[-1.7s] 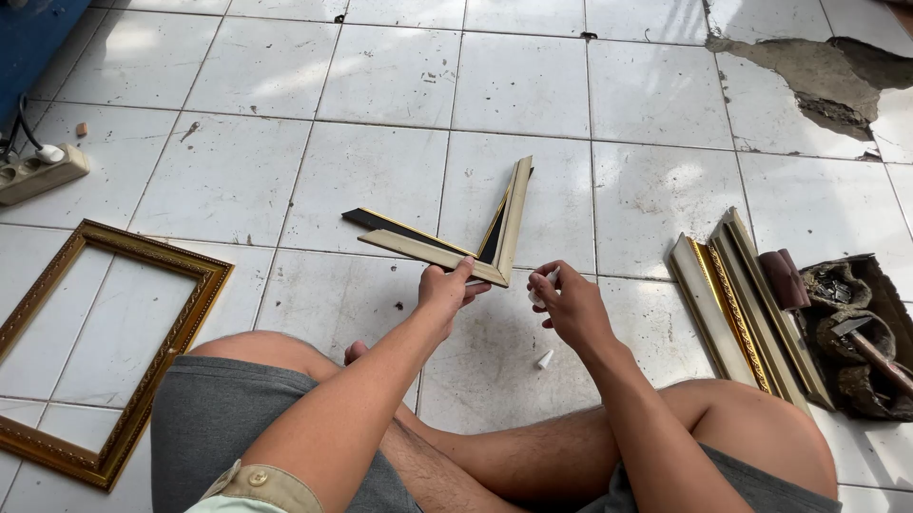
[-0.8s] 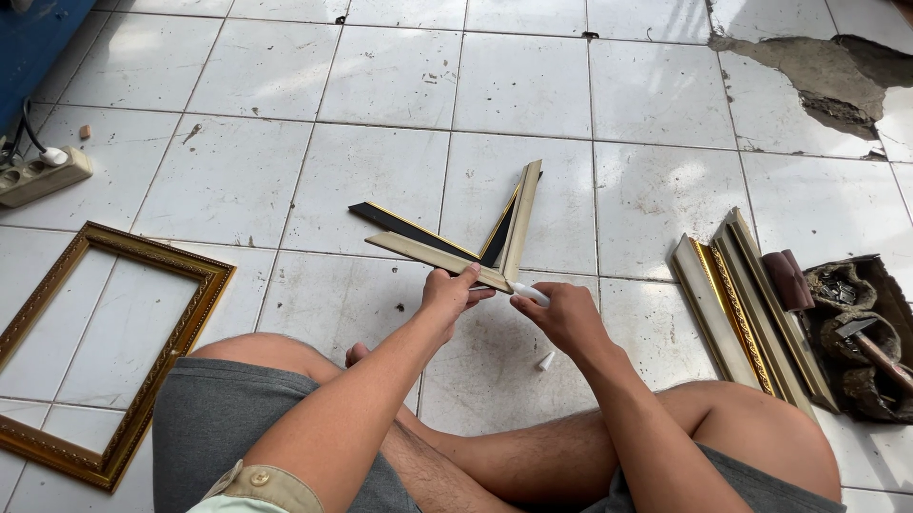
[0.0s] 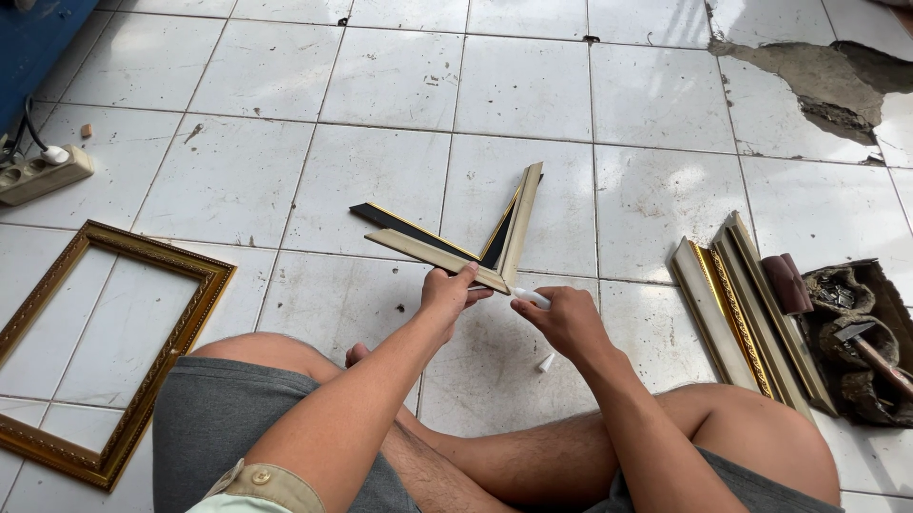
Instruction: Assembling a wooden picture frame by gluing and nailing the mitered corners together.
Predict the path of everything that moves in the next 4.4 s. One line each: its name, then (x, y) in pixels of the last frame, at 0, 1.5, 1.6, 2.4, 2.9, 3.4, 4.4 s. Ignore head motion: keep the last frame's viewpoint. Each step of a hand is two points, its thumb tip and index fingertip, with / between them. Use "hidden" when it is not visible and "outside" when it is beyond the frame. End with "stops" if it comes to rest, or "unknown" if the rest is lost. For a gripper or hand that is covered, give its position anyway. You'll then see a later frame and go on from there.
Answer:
black and gold L-shaped frame half: (448, 261) (454, 262) (455, 261) (462, 253) (505, 239) (582, 274) (461, 220)
small white glue bottle: (531, 296) hidden (577, 286) stops
left hand: (475, 264)/(463, 274) (481, 261)/(484, 274) (483, 261)/(486, 276) (490, 259)/(480, 267) (516, 269)/(502, 262) (468, 223)/(470, 234) (475, 226)/(477, 226)
right hand: (519, 304)/(525, 308) (570, 266)/(564, 290) (566, 272)/(539, 309) (525, 278)/(510, 306) (528, 282)/(535, 263) (573, 264)/(548, 260) (542, 269)/(531, 283)

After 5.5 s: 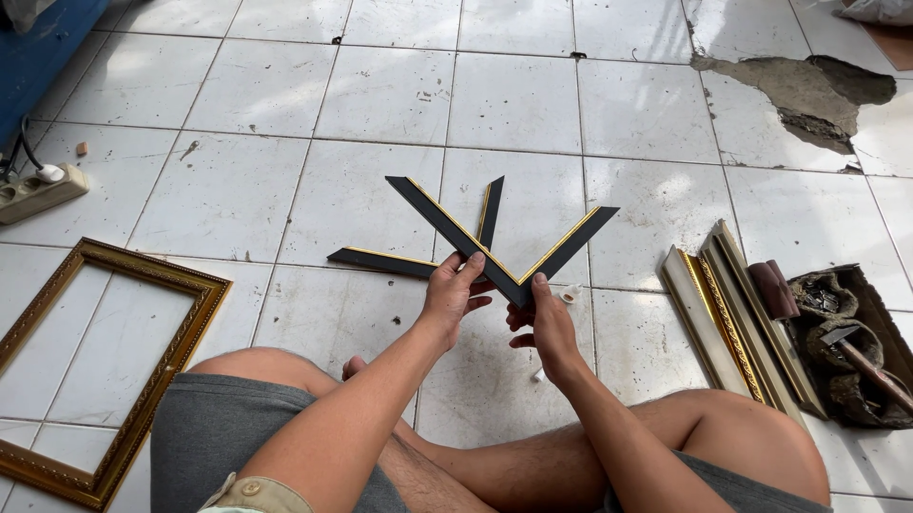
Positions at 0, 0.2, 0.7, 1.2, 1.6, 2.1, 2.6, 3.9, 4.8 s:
black and gold L-shaped frame half: (472, 249) (465, 247) (462, 246) (472, 250) (483, 256) (478, 264) (472, 289) (514, 226) (515, 225)
black and gold L-shaped frame half: (408, 266) (408, 266) (408, 266) (408, 266) (408, 266) (376, 326) (416, 287) (399, 242) (400, 244)
left hand: (483, 255)/(484, 252) (480, 254)/(479, 250) (476, 251)/(475, 250) (489, 259)/(483, 251) (518, 303)/(487, 258) (468, 326)/(461, 294) (482, 258)/(484, 284) (469, 301)/(440, 259) (496, 346)/(481, 290)
right hand: (538, 271)/(509, 309) (547, 271)/(505, 300) (507, 287)/(501, 276) (505, 295)/(513, 270) (525, 294)/(528, 270) (526, 299)/(526, 274) (537, 288)/(526, 295) (518, 304)/(511, 304) (516, 304)/(511, 304)

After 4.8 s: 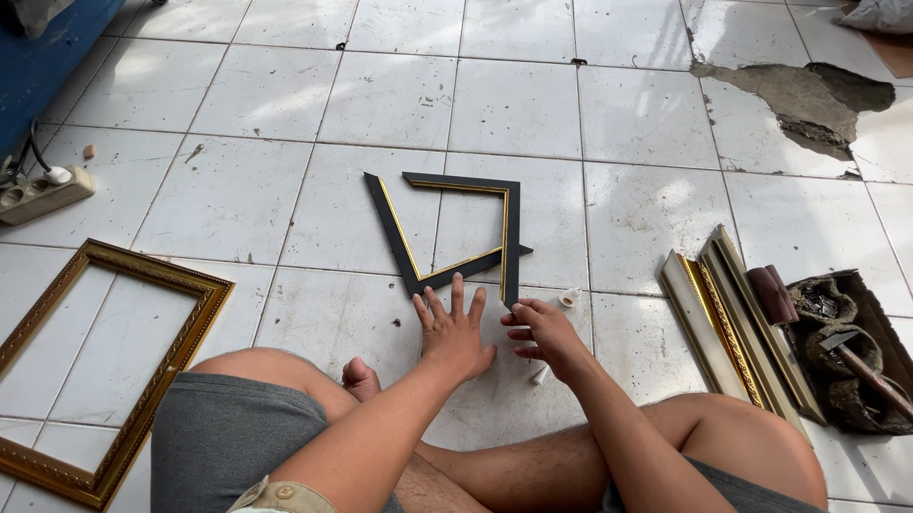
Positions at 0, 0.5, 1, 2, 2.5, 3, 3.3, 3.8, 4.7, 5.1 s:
black and gold L-shaped frame half: (512, 228) (512, 228) (511, 227) (512, 227) (512, 228) (512, 230) (507, 237) stops
black and gold L-shaped frame half: (399, 247) (399, 247) (399, 247) (399, 247) (386, 247) (381, 269) (376, 259) (383, 271) stops
left hand: (493, 348)/(479, 292) (483, 341)/(464, 289) (487, 341)/(471, 287) (482, 336)/(463, 282) (462, 302)/(436, 264) (450, 316)/(468, 293) (443, 312)/(459, 299) (465, 332)/(475, 317) (479, 336)/(481, 319) (482, 335)/(485, 319)
right hand: (513, 306)/(508, 306) (513, 307)/(508, 307) (512, 306)/(508, 306) (513, 306)/(508, 306) (514, 305)/(510, 306) (519, 306)/(523, 298) (514, 320)/(519, 305) (514, 321)/(518, 317) (511, 313)/(518, 325) (509, 313)/(517, 325)

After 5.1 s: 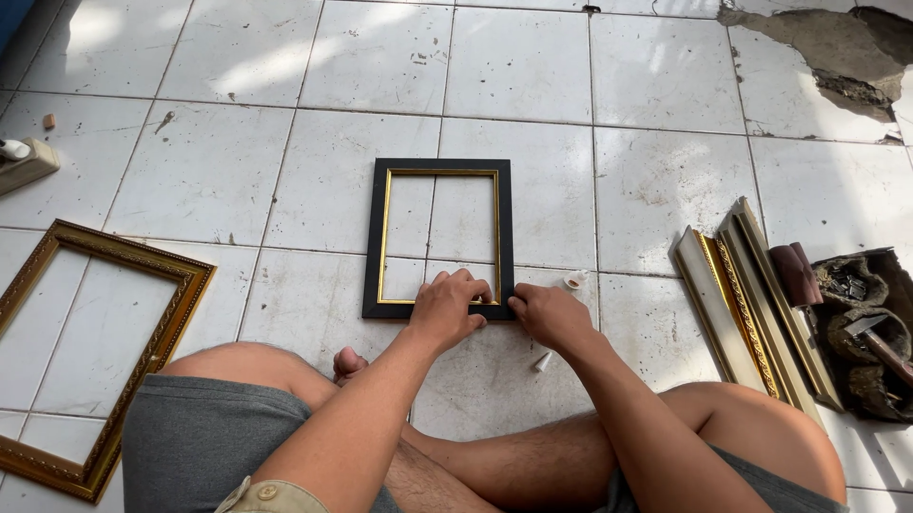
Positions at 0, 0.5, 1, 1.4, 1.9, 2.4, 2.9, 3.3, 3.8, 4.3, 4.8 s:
black and gold L-shaped frame half: (505, 221) (505, 223) (497, 220) (485, 216) stops
small white glue bottle: (573, 281) (573, 281) (573, 281) (573, 281) (573, 281) (579, 279) (535, 306) (525, 310) (542, 309) (530, 318) (526, 319)
left hand: (482, 321)/(486, 304) (485, 322)/(490, 304) (488, 320)/(493, 288) (486, 313)/(500, 289) stops
right hand: (511, 298)/(519, 309) (512, 297)/(521, 311) (506, 296)/(515, 309) (508, 312)/(509, 311) (629, 299)/(628, 289) (576, 283)/(575, 270) (531, 319)/(534, 305) (517, 313)/(521, 307) (533, 326)/(546, 313) (530, 332)/(540, 323) (527, 330)/(541, 323)

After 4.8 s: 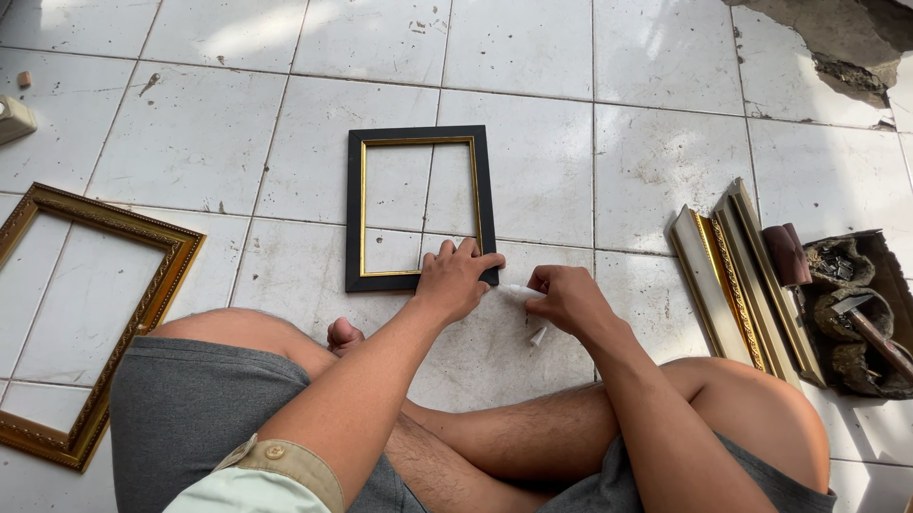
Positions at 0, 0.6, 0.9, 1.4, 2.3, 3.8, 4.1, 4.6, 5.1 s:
small white glue bottle: (521, 294) (519, 294) (519, 294) (521, 293) (573, 252) stops
right hand: (521, 304)/(536, 298) (522, 306)/(536, 299) (523, 305)/(536, 300) (521, 304)/(537, 300) (565, 263)/(570, 246) (500, 307)/(492, 313) (516, 281)/(523, 310) (499, 292)/(517, 299) (506, 299)/(509, 291)

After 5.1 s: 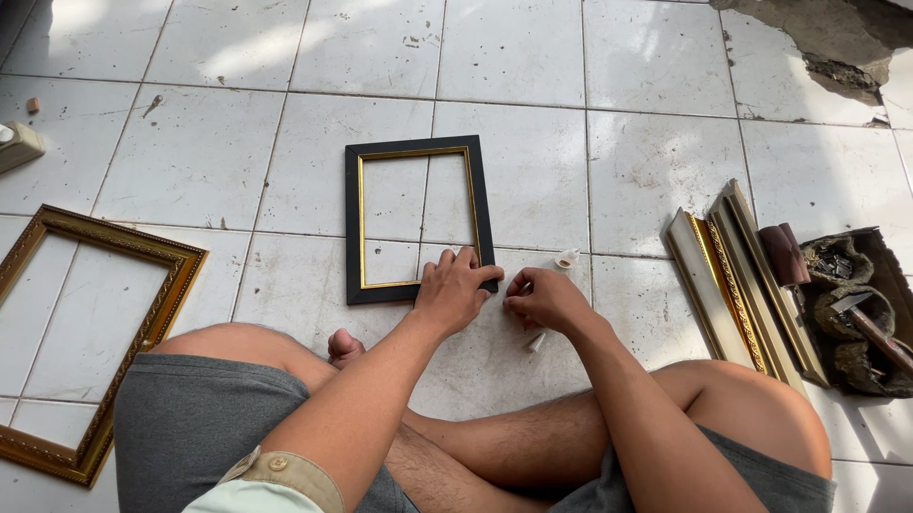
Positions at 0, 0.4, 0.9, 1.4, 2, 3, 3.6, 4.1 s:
left hand: (485, 293)/(499, 276) (486, 294)/(496, 281) (494, 296)/(491, 295) (485, 297)/(487, 292) (489, 290)/(481, 243) (487, 291)/(437, 235) (493, 277)/(439, 235) (468, 270)/(445, 246)
right hand: (504, 308)/(507, 299) (509, 295)/(508, 290) (511, 288)/(509, 288) (514, 278)/(508, 291) stops

